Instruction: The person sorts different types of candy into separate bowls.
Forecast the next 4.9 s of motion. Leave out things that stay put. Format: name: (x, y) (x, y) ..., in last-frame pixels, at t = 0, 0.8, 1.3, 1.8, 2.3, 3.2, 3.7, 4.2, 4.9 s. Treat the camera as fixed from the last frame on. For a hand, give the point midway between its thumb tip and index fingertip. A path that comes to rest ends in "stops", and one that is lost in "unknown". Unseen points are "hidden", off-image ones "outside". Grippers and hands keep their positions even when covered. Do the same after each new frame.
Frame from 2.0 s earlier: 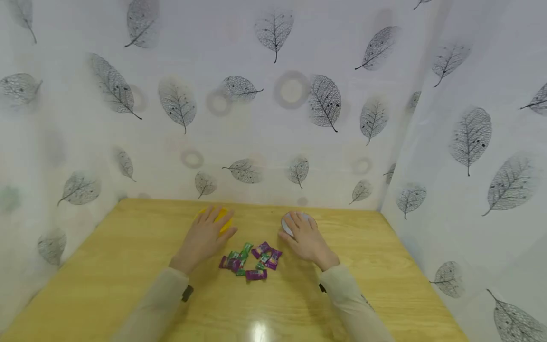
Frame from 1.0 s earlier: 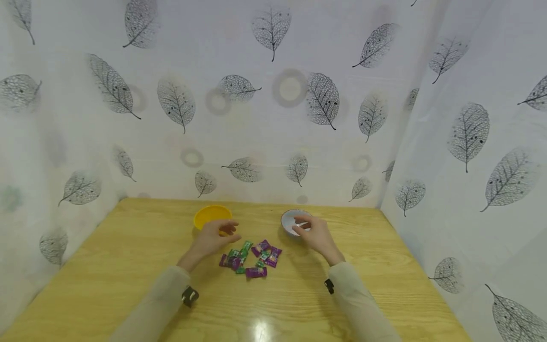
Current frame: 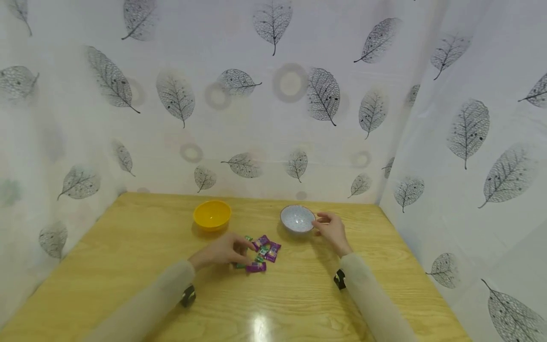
purple wrapped candy: (256, 268) (256, 269) (255, 271) (255, 271) (256, 261) (260, 248) (267, 239) (273, 231) (285, 218)
left hand: (253, 258) (253, 270) (252, 272) (252, 272) (253, 264) (258, 250) (265, 241) (272, 234) (284, 222)

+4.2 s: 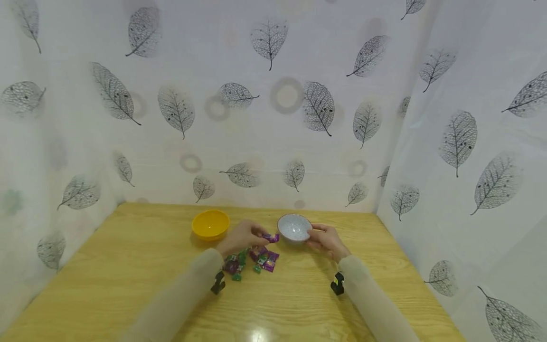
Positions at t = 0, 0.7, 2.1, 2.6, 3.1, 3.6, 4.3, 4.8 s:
purple wrapped candy: (271, 238) (283, 226) (295, 234) stops
left hand: (269, 242) (282, 229) (280, 229) (265, 235) (254, 241) (253, 250) (257, 257) (258, 258)

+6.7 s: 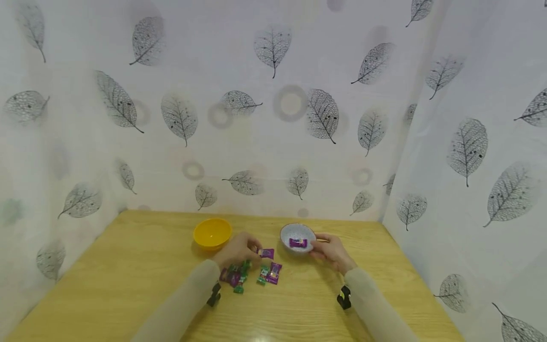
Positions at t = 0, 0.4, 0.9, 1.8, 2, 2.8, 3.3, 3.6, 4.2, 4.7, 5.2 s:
purple wrapped candy: (266, 254) (269, 248) (277, 244) (296, 237) (296, 237) (301, 240) stops
left hand: (261, 256) (264, 252) (272, 248) (293, 241) (294, 241) (285, 250) (274, 259) (273, 264) (274, 267) (274, 269) (273, 276)

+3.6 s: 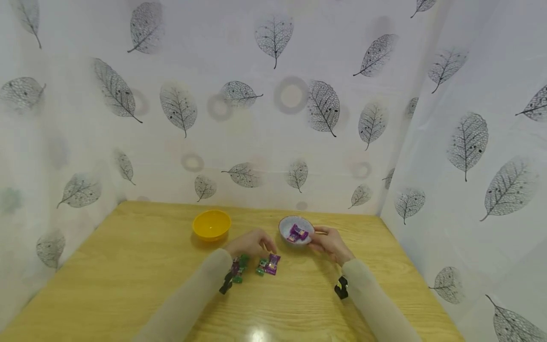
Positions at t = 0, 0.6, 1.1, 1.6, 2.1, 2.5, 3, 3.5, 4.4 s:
purple wrapped candy: (272, 264) (272, 264) (272, 265) (273, 266) (274, 262) (277, 254) (278, 253) (280, 246) (291, 232)
left hand: (271, 256) (273, 259) (273, 260) (272, 268) (273, 265) (274, 257) (276, 255) (278, 248) (288, 233)

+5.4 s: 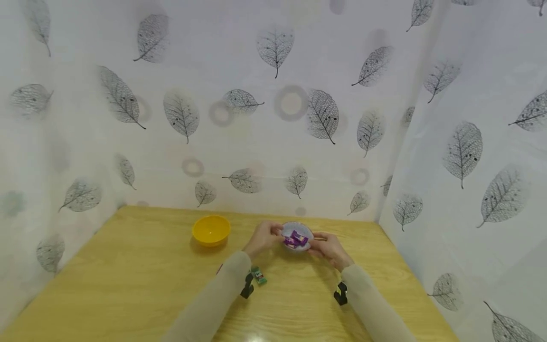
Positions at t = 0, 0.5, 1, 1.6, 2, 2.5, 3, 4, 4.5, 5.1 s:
purple wrapped candy: hidden hidden (228, 274) (228, 274) (228, 274) (228, 274) (230, 274) (229, 274) (234, 266) (249, 256)
left hand: (283, 234) (277, 236) (263, 246) (244, 259) (233, 263) (226, 272) (225, 274) (225, 276) (230, 268) (245, 259)

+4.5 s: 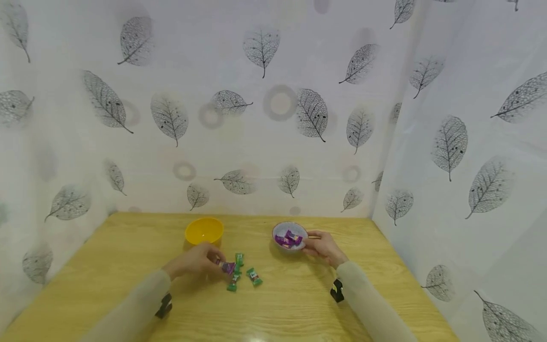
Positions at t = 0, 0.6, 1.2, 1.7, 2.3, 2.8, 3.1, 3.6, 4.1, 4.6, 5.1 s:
purple wrapped candy: (227, 268) (243, 258) (265, 248) (272, 245) (285, 241) (290, 237) (292, 239) (287, 242) stops
left hand: (224, 270) (239, 260) (261, 251) (268, 248) (280, 245) (285, 240) (287, 241) (281, 241) (265, 241) (241, 240) (217, 237)

